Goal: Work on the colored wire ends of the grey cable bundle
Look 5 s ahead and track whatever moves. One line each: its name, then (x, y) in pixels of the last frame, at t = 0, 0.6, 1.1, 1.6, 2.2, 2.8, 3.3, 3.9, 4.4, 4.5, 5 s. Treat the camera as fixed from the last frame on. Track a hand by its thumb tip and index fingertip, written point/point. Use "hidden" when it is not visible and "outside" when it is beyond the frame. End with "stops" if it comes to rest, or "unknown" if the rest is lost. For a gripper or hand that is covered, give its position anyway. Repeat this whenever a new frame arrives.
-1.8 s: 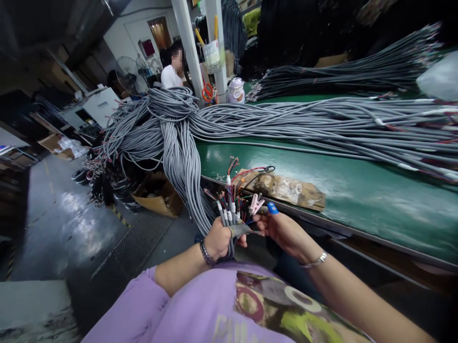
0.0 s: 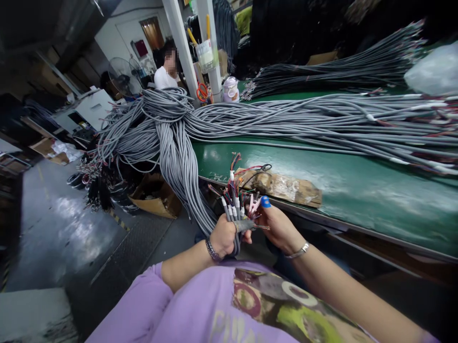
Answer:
grey cable bundle with colored wire ends: (233, 212) (234, 214) (233, 213) (233, 214) (228, 217) (232, 221) (231, 219) (227, 213) (232, 212) (232, 213) (231, 219)
right hand: (261, 198)/(249, 209) (263, 194)/(251, 204) (262, 195)/(249, 206) (262, 193)/(250, 201) (262, 207)/(250, 216) (244, 223)/(251, 228) (246, 223)/(249, 226) (265, 205)/(256, 214) (261, 192)/(247, 207) (261, 192)/(247, 207) (269, 205)/(252, 214)

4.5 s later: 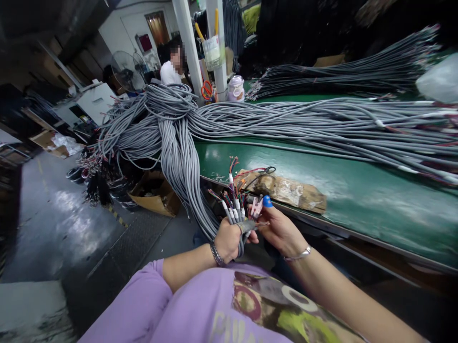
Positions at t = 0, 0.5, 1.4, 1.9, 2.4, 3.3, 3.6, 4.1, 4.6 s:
left hand: (257, 219)/(253, 229) (256, 227)/(251, 236) (250, 222)/(245, 229) (255, 222)/(250, 229) (258, 221)/(253, 230) (255, 218)/(252, 232) (255, 219)/(251, 232) (252, 223)/(250, 234) (251, 225)/(248, 237)
right hand: (264, 195)/(249, 209) (272, 208)/(254, 216) (268, 217)/(257, 226) (263, 201)/(259, 213) (264, 196)/(251, 204) (264, 196)/(251, 208) (263, 196)/(250, 205) (261, 214)/(250, 220) (252, 220)/(255, 223)

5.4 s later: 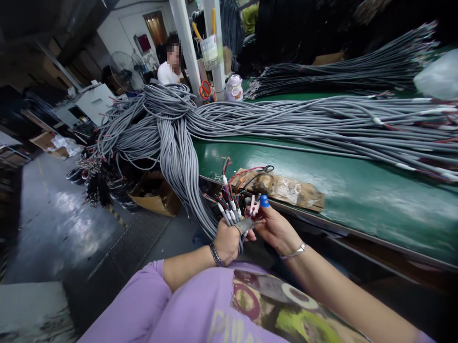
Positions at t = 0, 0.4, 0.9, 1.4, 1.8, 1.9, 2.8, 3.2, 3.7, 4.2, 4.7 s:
grey cable bundle with colored wire ends: (232, 214) (231, 215) (229, 218) (235, 218) (237, 218) (236, 218) (234, 225) (241, 228) (231, 221) (235, 211) (235, 211)
left hand: (254, 216)/(251, 231) (253, 218)/(250, 231) (250, 221)/(248, 231) (259, 223)/(254, 234) (259, 222)/(254, 233) (258, 222)/(254, 234) (255, 231)/(252, 246) (264, 242)/(256, 250) (253, 228)/(246, 240) (251, 224)/(252, 227) (253, 223)/(251, 227)
right hand: (259, 198)/(250, 209) (260, 196)/(250, 204) (259, 197)/(254, 203) (260, 198)/(253, 207) (259, 197)/(251, 207) (259, 196)/(251, 206) (256, 223)/(257, 228) (250, 232)/(249, 233) (260, 221)/(260, 227) (261, 196)/(250, 207) (263, 195)/(251, 204)

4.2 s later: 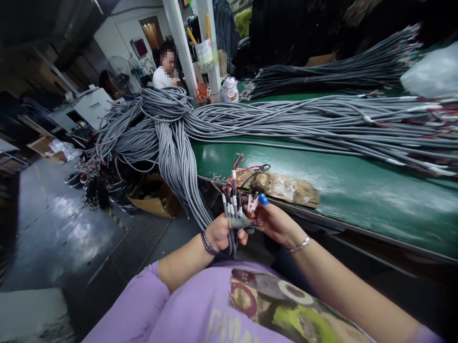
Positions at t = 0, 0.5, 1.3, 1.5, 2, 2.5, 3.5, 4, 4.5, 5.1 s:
grey cable bundle with colored wire ends: (233, 210) (233, 210) (236, 230) (232, 228) (223, 221) (224, 221) (220, 222) (220, 220) (225, 217) (232, 216)
left hand: (248, 222)/(250, 225) (251, 220)/(249, 225) (256, 241)/(251, 249) (252, 237)/(249, 248) (244, 223)/(243, 236) (245, 223)/(243, 236) (242, 221)/(240, 235) (239, 220)/(240, 235) (246, 218)/(245, 232) (253, 217)/(251, 232)
right hand: (257, 194)/(248, 206) (260, 194)/(249, 203) (245, 230)/(249, 233) (245, 229)/(248, 232) (250, 227)/(255, 233) (242, 222)/(248, 228) (241, 220)/(245, 226) (242, 221)/(249, 227) (260, 197)/(251, 207) (258, 192)/(243, 203)

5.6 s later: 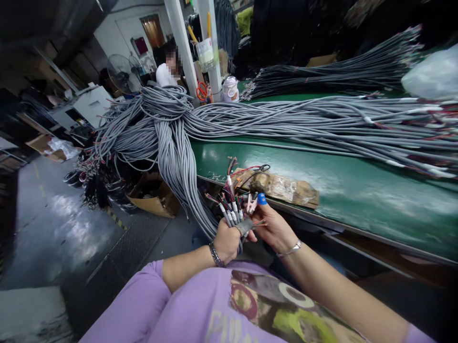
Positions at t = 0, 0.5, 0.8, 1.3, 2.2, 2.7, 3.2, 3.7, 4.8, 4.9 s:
grey cable bundle with colored wire ends: (233, 216) (228, 222) (227, 223) (224, 221) (229, 216) (225, 221) (237, 228) (230, 218) (232, 213) (233, 212)
left hand: (255, 217)/(252, 233) (249, 224)/(247, 236) (248, 225)/(248, 239) (245, 221)/(245, 233) (249, 217)/(248, 229) (246, 222)/(245, 236) (257, 238)/(251, 247) (253, 223)/(250, 235) (255, 219)/(251, 228) (255, 218)/(252, 225)

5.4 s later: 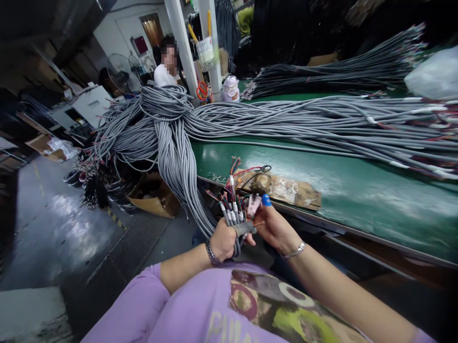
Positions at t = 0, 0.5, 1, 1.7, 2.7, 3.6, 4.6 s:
grey cable bundle with colored wire ends: (234, 216) (230, 217) (231, 216) (229, 222) (227, 222) (229, 217) (228, 221)
left hand: (257, 223)/(252, 231) (253, 220)/(252, 233) (254, 219)/(253, 231) (251, 223)/(249, 236) (247, 224)/(247, 237) stops
right hand: (265, 194)/(250, 204) (261, 197)/(251, 207) (263, 196)/(240, 206) (269, 206)/(250, 212) (249, 225)/(253, 231) (260, 204)/(252, 215) (259, 222)/(252, 226)

